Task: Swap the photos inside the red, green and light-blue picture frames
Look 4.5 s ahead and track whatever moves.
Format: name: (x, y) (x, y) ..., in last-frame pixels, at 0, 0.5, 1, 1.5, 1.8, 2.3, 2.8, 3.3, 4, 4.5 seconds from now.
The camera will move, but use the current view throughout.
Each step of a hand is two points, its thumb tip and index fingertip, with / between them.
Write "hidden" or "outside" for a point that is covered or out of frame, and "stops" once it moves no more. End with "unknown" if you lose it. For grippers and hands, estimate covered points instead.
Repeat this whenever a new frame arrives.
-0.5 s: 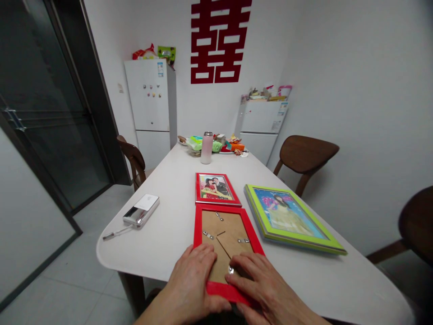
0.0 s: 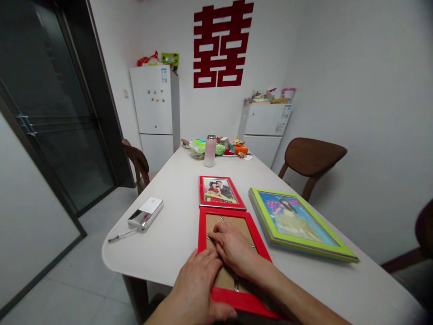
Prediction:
red picture frame with purple wedding photo: (231, 255) (230, 254) (229, 253) (232, 242) (244, 218) (297, 206) (295, 213) stops
red picture frame for the couple photo: (220, 191) (220, 191) (220, 191) (220, 191) (220, 191) (220, 191) (226, 189) (219, 229) (204, 218) (218, 244)
brown backing board with stand: hidden hidden hidden hidden hidden hidden hidden hidden (207, 225) (218, 244)
photo of couple in red dress and dark suit: (220, 191) (220, 191) (220, 191) (220, 191) (220, 191) (220, 191) (226, 188) (219, 228) hidden hidden
left hand: (236, 324)/(229, 257) (235, 324)/(223, 264) (238, 323)/(225, 265) (234, 299)/(240, 273) (258, 257)/(249, 244) (282, 221)/(274, 205) (243, 212)/(237, 201) (226, 288)/(221, 255) (193, 217)/(191, 200) (189, 259)/(185, 238)
right hand: (216, 241)/(211, 245) (224, 228)/(219, 227) (226, 215)/(225, 219) (273, 225)/(265, 220) (254, 243)/(241, 228) (318, 204)/(315, 197) (322, 205)/(316, 199) (276, 250)/(263, 237) (229, 243)/(224, 224) (229, 267)/(223, 245)

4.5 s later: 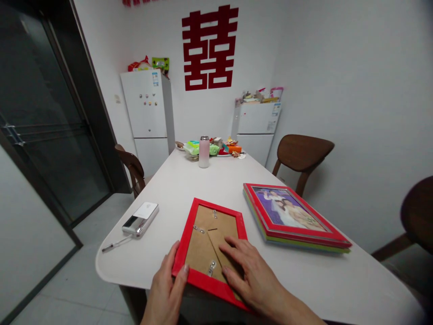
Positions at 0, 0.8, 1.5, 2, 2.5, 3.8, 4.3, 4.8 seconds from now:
red picture frame for the couple photo: (214, 246) (221, 252) (220, 248) (221, 249) (221, 252) (231, 254) (227, 248) (234, 249)
brown backing board with stand: (214, 246) (219, 250) (217, 247) (217, 249) (216, 249) (195, 241) (163, 249) (152, 235)
photo of couple in red dress and dark suit: hidden hidden hidden hidden hidden (229, 224) (227, 248) (232, 248)
left hand: (185, 264)/(180, 242) (215, 305)/(207, 276) (216, 305)/(211, 281) (218, 308)/(213, 280) (219, 312)/(213, 281) (184, 242)/(177, 224) (155, 249)/(154, 232) (215, 274)/(209, 240)
right hand: (226, 269)/(219, 246) (241, 243)/(233, 245) (224, 276)/(214, 278) (208, 240)/(204, 242) (211, 223)/(213, 226) (218, 243)/(213, 230) (254, 252)/(251, 235) (261, 243)/(261, 223)

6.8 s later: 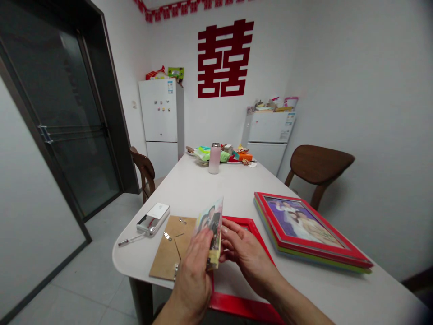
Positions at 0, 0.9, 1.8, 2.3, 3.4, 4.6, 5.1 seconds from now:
red picture frame for the couple photo: (237, 260) (237, 260) (237, 260) (237, 260) (238, 258) (233, 251) (232, 249)
brown backing board with stand: (177, 248) (177, 248) (182, 251) (181, 251) (238, 256) (233, 250) (232, 248)
photo of couple in red dress and dark suit: (210, 234) (243, 257) (234, 259) (239, 259) hidden hidden hidden
left hand: (206, 260)/(214, 233) (227, 286)/(221, 254) (186, 296)/(191, 251) (163, 286)/(169, 256) (232, 297)/(231, 267) (227, 310)/(223, 281) (222, 304)/(221, 276)
right hand: (220, 228)/(212, 220) (252, 242)/(243, 228) (236, 240)/(237, 221) (231, 240)/(233, 228) (270, 285)/(258, 261) (249, 247)/(248, 249) (235, 276)/(230, 280)

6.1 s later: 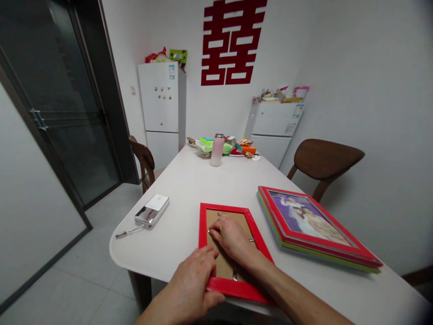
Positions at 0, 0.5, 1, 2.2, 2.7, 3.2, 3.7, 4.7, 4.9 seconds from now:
red picture frame with purple wedding photo: (309, 220) (309, 220) (309, 220) (309, 220) (334, 248) (255, 213) (235, 200) (233, 181) (233, 181)
red picture frame for the couple photo: (231, 246) (231, 247) (232, 246) (317, 206) (318, 211) (253, 190) (234, 181) (256, 175) (256, 175)
green picture frame: (320, 259) (320, 259) (320, 259) (320, 259) (327, 253) (252, 218) (234, 205) (239, 200) (239, 200)
photo of couple in red dress and dark suit: hidden hidden hidden (319, 205) (320, 210) (254, 189) (234, 179) (256, 173) (256, 173)
left hand: (222, 304)/(220, 271) (222, 305)/(219, 262) (234, 316)/(228, 267) (299, 213)/(280, 198) (306, 226)/(291, 209) (235, 194)/(234, 190) (211, 183)/(210, 181) (229, 109)/(250, 140) (231, 112)/(255, 144)
right hand: (212, 229)/(211, 236) (221, 215)/(219, 217) (225, 208)/(225, 213) (332, 206)/(325, 201) (343, 217)/(335, 223) (266, 198)/(263, 198) (256, 182)/(256, 181) (299, 122)/(288, 148) (289, 117)/(277, 149)

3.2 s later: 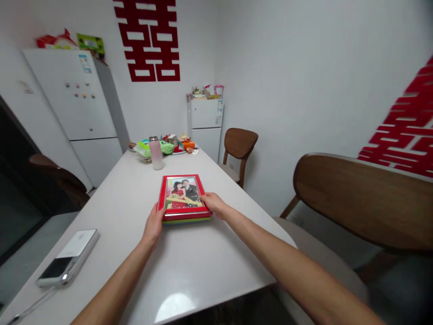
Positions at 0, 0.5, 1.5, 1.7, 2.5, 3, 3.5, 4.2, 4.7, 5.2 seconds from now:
red picture frame with purple wedding photo: (187, 217) (169, 210) (163, 192) stops
red picture frame for the couple photo: (183, 194) (165, 190) (142, 205) (142, 205) (166, 211) (178, 289) (180, 262) (180, 254) stops
green picture frame: (187, 221) (169, 215) (162, 216) stops
brown backing board with stand: hidden hidden hidden hidden hidden (180, 285) (181, 260) (180, 252) stops
photo of couple in red dress and dark suit: (183, 193) (165, 189) (142, 204) (142, 204) (166, 206) hidden hidden hidden hidden hidden
left hand: (165, 206)/(166, 200) (142, 201)/(142, 198) (106, 134)/(136, 165) (112, 136)/(142, 169) (157, 213)/(161, 212) outside/(202, 313) (202, 311)/(205, 288) (210, 301)/(208, 275) (184, 313)/(168, 264) (182, 315)/(170, 273)
right hand: (195, 197)/(195, 197) (186, 185)/(187, 183) (184, 137)/(178, 163) (174, 134)/(171, 166) (166, 219)/(166, 208) (207, 239)/(190, 239) (204, 244)/(198, 225) (202, 239)/(196, 227) (198, 235)/(194, 232) (193, 246)/(188, 239)

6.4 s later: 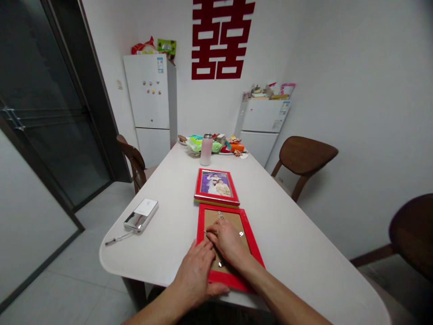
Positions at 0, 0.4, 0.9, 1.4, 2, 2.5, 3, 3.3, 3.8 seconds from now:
red picture frame for the couple photo: (227, 244) (228, 246) (232, 247) (232, 245) (237, 248) (238, 249) (251, 251) (249, 249) (246, 253)
brown backing board with stand: (227, 240) (225, 246) (230, 246) (234, 244) (190, 239) (183, 240) stops
photo of couple in red dress and dark suit: hidden hidden hidden hidden (236, 248) (238, 249) (251, 251) (250, 242) (209, 241)
left hand: (229, 296)/(218, 253) (233, 300)/(220, 260) (239, 303)/(224, 262) (238, 287)/(227, 251) (181, 232)/(183, 229) (170, 235)/(163, 216) (212, 257)/(209, 232) (276, 257)/(244, 215) (196, 226)/(187, 206)
right hand: (209, 231)/(207, 234) (216, 221)/(216, 223) (225, 216)/(223, 217) (244, 255)/(239, 239) (249, 237)/(248, 227) (262, 242)/(262, 226) (271, 238)/(274, 220) (266, 230)/(268, 211) (268, 239)/(265, 229)

